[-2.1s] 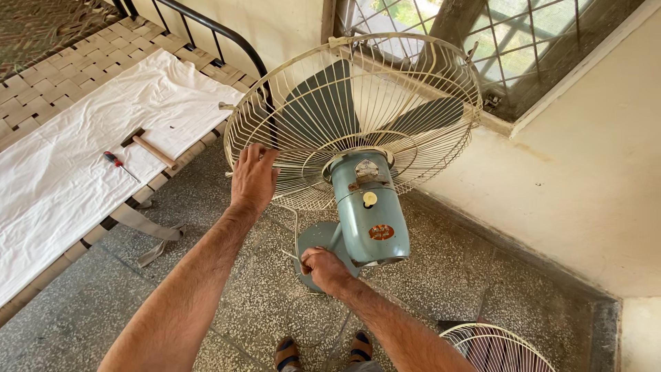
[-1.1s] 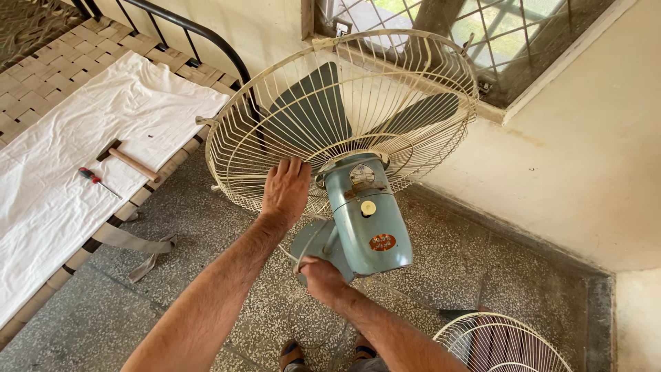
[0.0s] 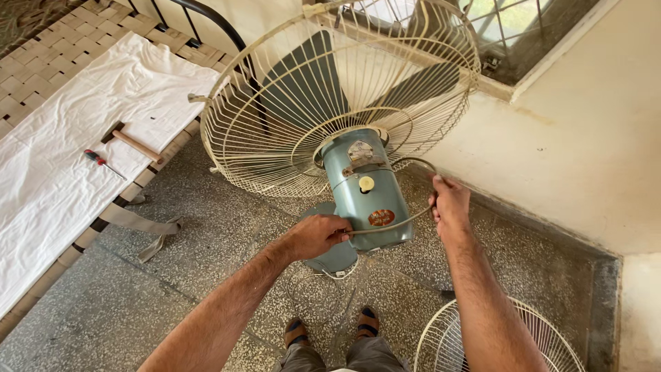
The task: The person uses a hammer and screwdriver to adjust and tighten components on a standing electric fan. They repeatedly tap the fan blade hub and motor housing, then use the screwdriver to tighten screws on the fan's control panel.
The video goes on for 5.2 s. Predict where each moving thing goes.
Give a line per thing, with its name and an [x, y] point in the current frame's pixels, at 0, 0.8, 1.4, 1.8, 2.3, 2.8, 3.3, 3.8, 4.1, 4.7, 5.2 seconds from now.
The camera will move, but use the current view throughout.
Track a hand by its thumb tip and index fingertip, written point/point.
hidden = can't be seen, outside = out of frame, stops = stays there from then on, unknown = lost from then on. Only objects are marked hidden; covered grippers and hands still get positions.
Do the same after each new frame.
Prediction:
blue pedestal fan: [353, 153] [353, 153] [353, 153] [359, 153] [346, 157] [271, 207] stops
fan power cord: [408, 220] [415, 229] [373, 274] stops
red and black screwdriver: [102, 162] [102, 162] [102, 162] [102, 162] [102, 162] [102, 162] [102, 162] [102, 162] [102, 162] [109, 146] [52, 108]
left hand: [349, 238]/[347, 236] [320, 250]/[320, 238] [333, 208]/[327, 192] [383, 220]/[337, 190] [387, 226]/[331, 194] [187, 226]/[135, 212] outside outside [9, 155]/[5, 162] [39, 142]/[42, 149] [28, 130]/[43, 133]
right hand: [436, 180]/[431, 178] [398, 245]/[404, 241] [392, 180]/[396, 165] [384, 178]/[388, 154] [381, 180]/[383, 155] [250, 200]/[233, 175] [83, 167]/[80, 150] [99, 142]/[99, 133] [132, 132]/[134, 121] [123, 162]/[131, 160] [62, 136]/[65, 141]

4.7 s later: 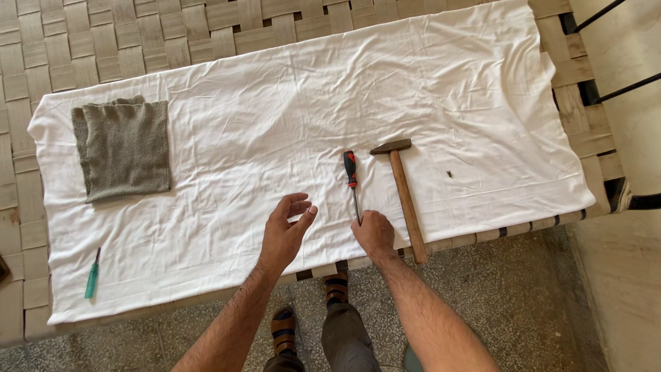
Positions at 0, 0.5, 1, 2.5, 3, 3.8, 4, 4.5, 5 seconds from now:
blue pedestal fan: [412, 361] [412, 361] [412, 361] [412, 361] [412, 361] outside outside outside outside
red and black screwdriver: [353, 186] [371, 211] outside hidden hidden hidden hidden hidden hidden
left hand: [313, 208]/[306, 198] [334, 273]/[339, 262] outside outside outside outside outside outside outside
right hand: [352, 223]/[361, 227] [356, 280]/[349, 270] outside unknown

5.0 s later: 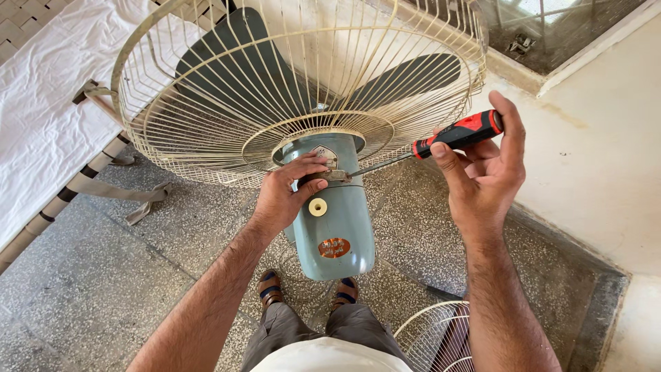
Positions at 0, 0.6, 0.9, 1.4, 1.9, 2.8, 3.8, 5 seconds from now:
blue pedestal fan: [321, 158] [320, 158] [322, 162] [320, 161] [322, 164] [325, 171] stops
red and black screwdriver: [419, 150] [414, 146] [403, 156] [416, 157] [414, 154] [418, 156] stops
left hand: [326, 187]/[326, 170] [326, 187]/[325, 171] [322, 188]/[327, 169] [322, 188]/[327, 169] [321, 187]/[326, 167] [351, 212]/[331, 174] stops
right hand: [439, 142]/[495, 103] [446, 125]/[471, 99] [433, 134]/[457, 108] [454, 134]/[479, 102] [457, 140]/[483, 103] [444, 136]/[465, 94] [453, 132]/[471, 85] [451, 136]/[476, 91]

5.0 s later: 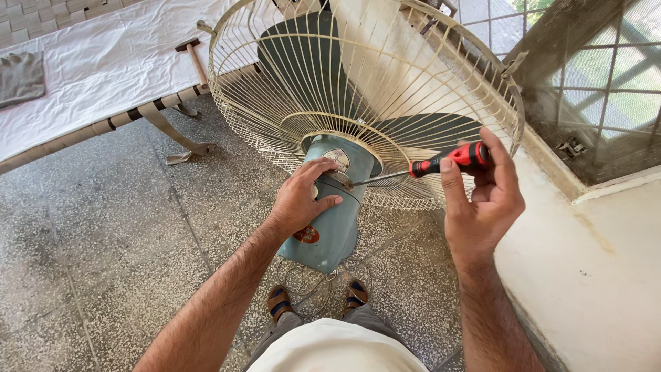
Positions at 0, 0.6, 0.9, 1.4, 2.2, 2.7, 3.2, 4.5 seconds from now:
red and black screwdriver: [415, 169] [413, 169] [415, 173] [414, 171] [417, 172] [416, 174] [438, 168] [284, 193]
left hand: [341, 204]/[337, 166] [342, 203]/[337, 165] [341, 203]/[337, 165] [342, 203]/[337, 165] [341, 203]/[338, 166] [346, 202]/[346, 171] [339, 169]/[324, 140] [279, 171]/[292, 186]
right hand: [447, 163]/[484, 132] [438, 162]/[479, 128] [438, 164]/[480, 131] [445, 165]/[489, 134] [444, 166]/[489, 132] [432, 170]/[478, 136] [482, 163]/[531, 149] [353, 189]/[355, 178]

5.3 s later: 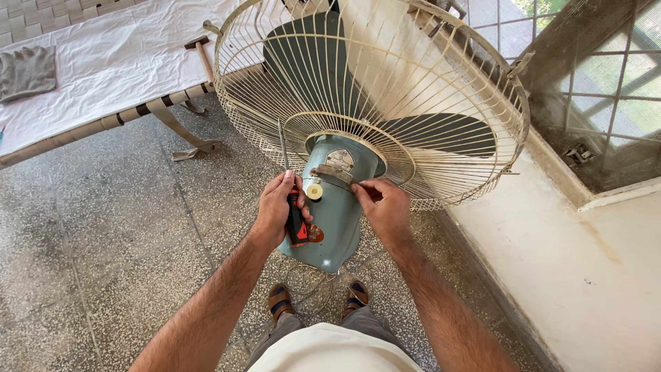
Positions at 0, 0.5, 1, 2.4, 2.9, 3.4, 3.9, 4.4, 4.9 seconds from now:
red and black screwdriver: [290, 193] [290, 193] [291, 195] [244, 269] [275, 302] [303, 276] [308, 269] [297, 285] [249, 290]
small dark screw: [352, 184] [352, 184] [363, 199] [343, 311] [342, 297] [341, 290] [341, 286] [340, 289] [313, 304]
left hand: [288, 171]/[300, 186] [288, 172]/[300, 188] [288, 173]/[299, 190] [255, 260]/[247, 275] [285, 297]/[277, 308] [308, 274]/[302, 281] [313, 269]/[307, 275] [302, 282]/[295, 291] [258, 272]/[254, 287]
right hand: [355, 191]/[360, 187] [356, 192]/[357, 187] [367, 204]/[369, 195] [337, 319]/[348, 314] [320, 331]/[325, 329] [340, 295]/[342, 293] [342, 289]/[343, 287] [339, 292]/[341, 290] [315, 310]/[318, 303]

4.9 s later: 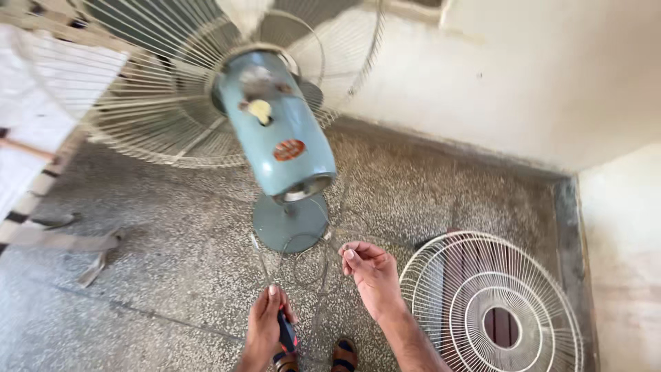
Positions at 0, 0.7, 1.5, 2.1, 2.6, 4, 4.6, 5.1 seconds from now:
red and black screwdriver: [279, 310] outside outside outside outside outside outside outside
small dark screw: hidden hidden [79, 108] [79, 108] [80, 109] outside outside outside
small dark screw: [343, 251] outside outside outside hidden hidden outside outside
left hand: [272, 287]/[282, 304] outside outside outside outside outside outside outside
right hand: [349, 254]/[347, 247] outside outside [7, 74]/[13, 73] [28, 85]/[25, 82] outside outside outside

